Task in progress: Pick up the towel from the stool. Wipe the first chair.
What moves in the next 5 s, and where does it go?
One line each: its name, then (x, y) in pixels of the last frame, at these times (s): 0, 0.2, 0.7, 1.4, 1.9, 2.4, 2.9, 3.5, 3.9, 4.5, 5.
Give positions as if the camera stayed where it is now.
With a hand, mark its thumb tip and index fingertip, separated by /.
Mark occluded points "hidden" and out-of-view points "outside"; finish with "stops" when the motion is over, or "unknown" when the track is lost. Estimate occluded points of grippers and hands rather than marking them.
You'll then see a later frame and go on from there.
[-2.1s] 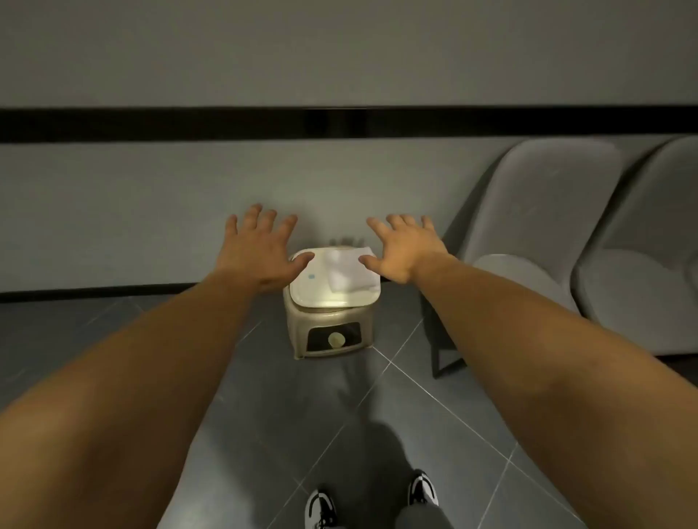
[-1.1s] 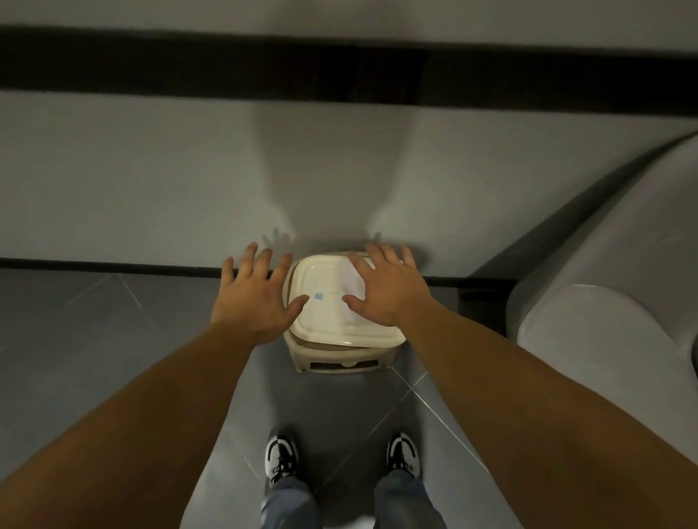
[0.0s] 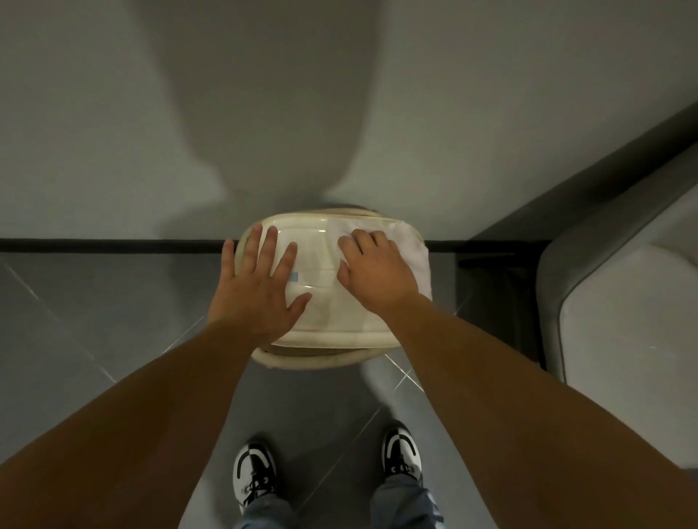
white towel: (390, 262) (403, 247) (652, 237) outside outside (670, 329) (662, 292) (654, 280) (657, 312) (645, 282) (652, 329)
left hand: (311, 290)/(290, 240) (330, 278)/(307, 218) (585, 268)/(561, 162) outside outside (584, 345)/(550, 306) (569, 320)/(533, 319) (577, 319)/(542, 319) (581, 320)/(544, 317) (594, 317)/(560, 293) (589, 320)/(564, 294)
right hand: (343, 258)/(341, 238) (367, 252)/(366, 231) outside/(681, 233) outside outside (631, 340)/(645, 308) (625, 284)/(646, 255) (621, 270)/(635, 245) (624, 326)/(629, 290) (607, 275)/(624, 245) (619, 339)/(622, 300)

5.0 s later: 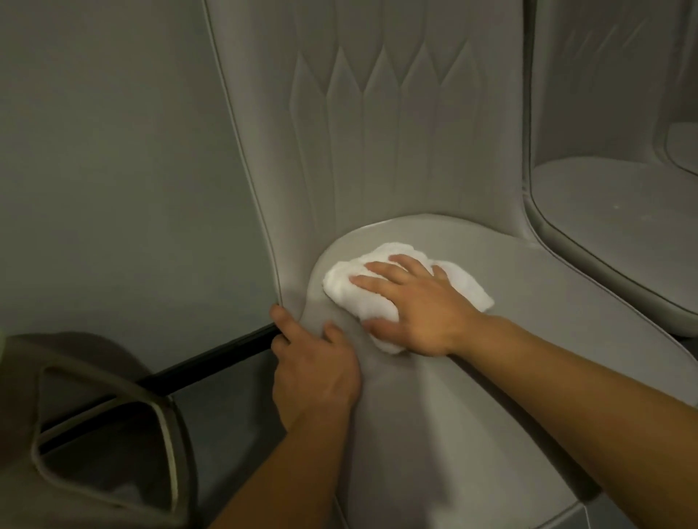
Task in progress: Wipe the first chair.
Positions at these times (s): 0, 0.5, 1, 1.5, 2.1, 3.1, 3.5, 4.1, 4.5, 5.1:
white towel: (399, 288) (399, 232) (473, 333) (416, 239) (509, 384) (514, 360) (467, 262) (516, 397) (578, 344) (509, 254)
left hand: (323, 320)/(273, 303) (323, 322)/(271, 303) (320, 319)/(271, 305) (321, 318)/(269, 303) (320, 319)/(271, 303) (351, 313)/(274, 302) stops
right hand: (366, 324)/(352, 275) (376, 254)/(367, 224) (440, 380)/(427, 320) (370, 252)/(382, 220) (467, 458)/(458, 360) (468, 387)/(474, 316) (428, 278)/(448, 242) (474, 431)/(472, 346) (509, 362)/(536, 305) (465, 263)/(483, 237)

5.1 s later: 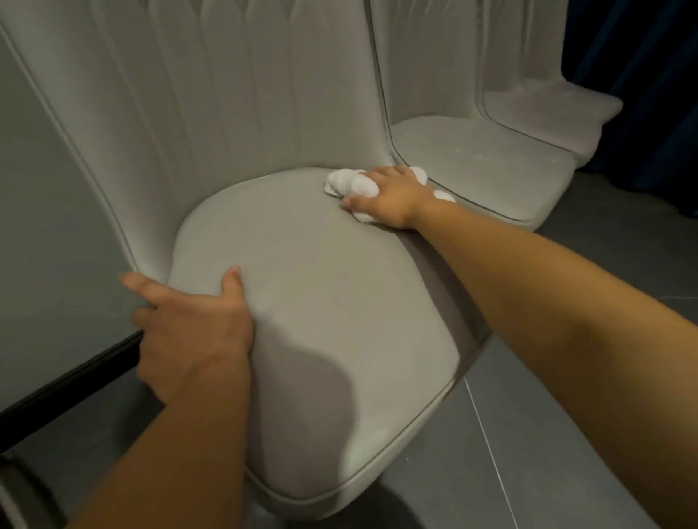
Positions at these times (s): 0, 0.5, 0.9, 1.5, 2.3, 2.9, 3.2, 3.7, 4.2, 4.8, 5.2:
white towel: (380, 191) (392, 333) (341, 227) (339, 338) (278, 362) (239, 289) (243, 285) (203, 191) outside outside outside
left hand: (231, 264)/(123, 278) (233, 265)/(125, 275) (228, 271)/(124, 275) (149, 174)/(74, 154) (129, 152)/(58, 144) (122, 145)/(40, 117) (58, 27)/outside outside outside outside outside
right hand: (341, 203)/(356, 182) (352, 408)/(347, 312) (283, 244)/(305, 204) (267, 429)/(268, 313) (236, 470)/(208, 360) (178, 341)/(170, 264) (179, 333)/(169, 275) (177, 146)/(157, 149) outside outside outside

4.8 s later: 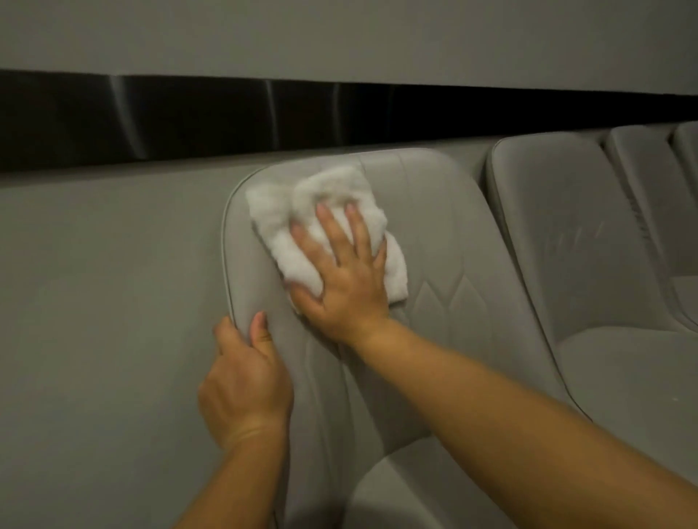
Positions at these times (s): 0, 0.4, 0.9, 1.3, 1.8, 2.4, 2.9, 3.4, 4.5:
white towel: (327, 238) (314, 190) (353, 390) (345, 229) (409, 209) (409, 325) (427, 208) (449, 271) (478, 328)
left hand: (254, 317)/(234, 333) (241, 320)/(232, 336) (241, 319)/(231, 329) (247, 320)/(227, 327) (283, 185)/(221, 138) (320, 195)/(272, 157) (322, 196)/(269, 155) (328, 202)/(282, 150) (389, 370)/(363, 307)
right hand: (292, 273)/(300, 219) (271, 203)/(283, 153) (313, 421)/(330, 359) (308, 269)/(323, 213) (368, 220)/(386, 169) (368, 348)/(390, 291) (388, 231)/(408, 180) (411, 300)/(421, 241) (444, 363)/(447, 305)

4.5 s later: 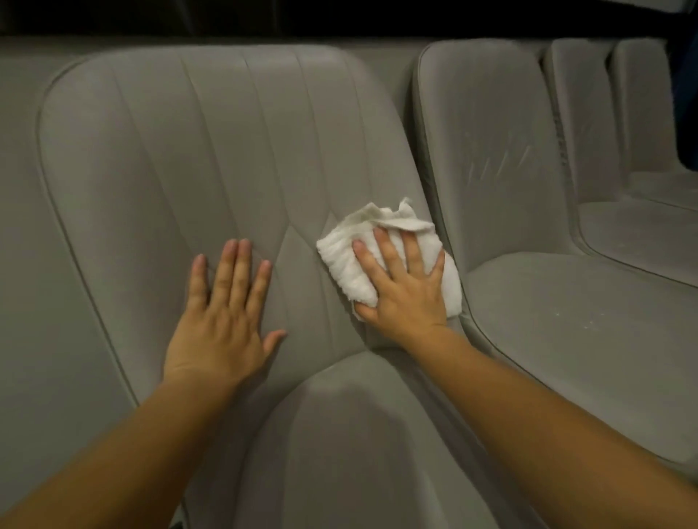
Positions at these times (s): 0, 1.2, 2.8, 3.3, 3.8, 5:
white towel: (390, 264) (421, 341) (195, 351) (214, 200) (328, 328) (400, 381)
left hand: (289, 313)/(258, 248) (277, 361)/(248, 289) unknown
right hand: (356, 299)/(361, 241) (393, 377)/(386, 327) (119, 397)/(192, 323) (155, 245)/(177, 178) (325, 376)/(288, 340) (351, 398)/(352, 362)

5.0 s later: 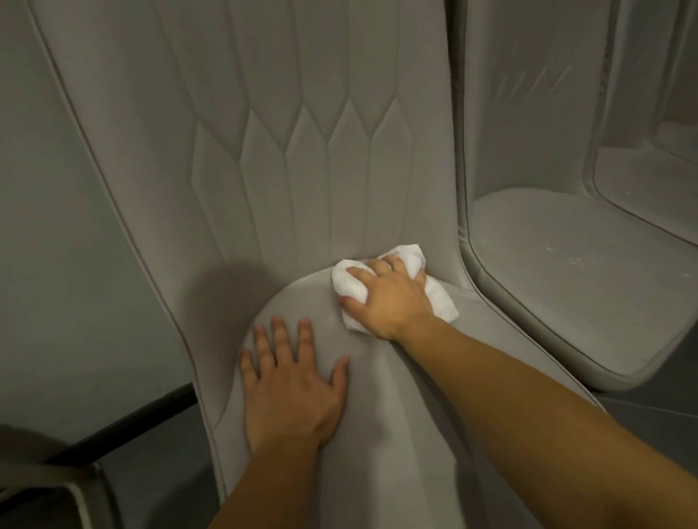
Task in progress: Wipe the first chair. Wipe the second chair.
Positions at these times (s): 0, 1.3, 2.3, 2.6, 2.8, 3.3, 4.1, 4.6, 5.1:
white towel: (390, 287) (378, 276) (373, 279) (371, 280) (391, 280) (361, 282) (350, 285) (524, 307) (598, 246)
left hand: (342, 354)/(300, 312) (338, 365)/(298, 331) (337, 372)/(296, 334) (337, 372)/(296, 335) (338, 372)/(297, 336) (327, 374)/(281, 353) (311, 413)/(265, 390) (417, 320)/(372, 290) (550, 275)/(516, 242)
right hand: (344, 296)/(347, 266) (331, 279)/(340, 258) (330, 292)/(341, 270) (325, 289)/(342, 269) (345, 274)/(367, 255) (310, 288)/(333, 275) (308, 303)/(308, 275) (486, 315)/(484, 300) (568, 261)/(562, 234)

